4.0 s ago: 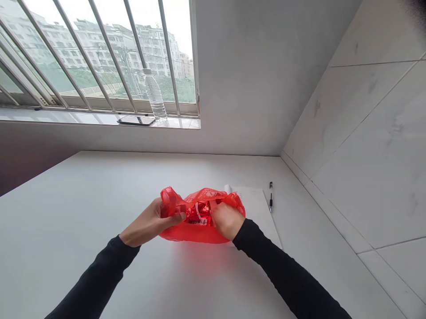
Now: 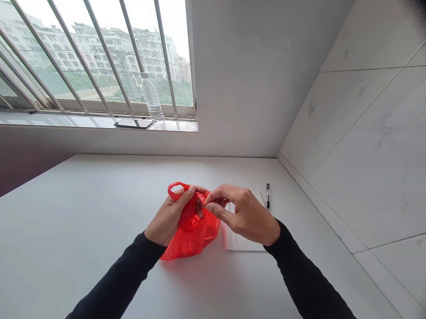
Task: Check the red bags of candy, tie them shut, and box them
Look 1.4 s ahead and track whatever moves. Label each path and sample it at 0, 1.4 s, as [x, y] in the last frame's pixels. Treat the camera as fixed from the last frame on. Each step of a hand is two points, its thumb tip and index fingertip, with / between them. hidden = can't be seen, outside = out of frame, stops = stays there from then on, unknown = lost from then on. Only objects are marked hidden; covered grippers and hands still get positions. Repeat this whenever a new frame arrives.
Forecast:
left hand: [197, 188]/[205, 197] [174, 185]/[181, 194]
right hand: [211, 208]/[206, 209] [217, 190]/[226, 201]

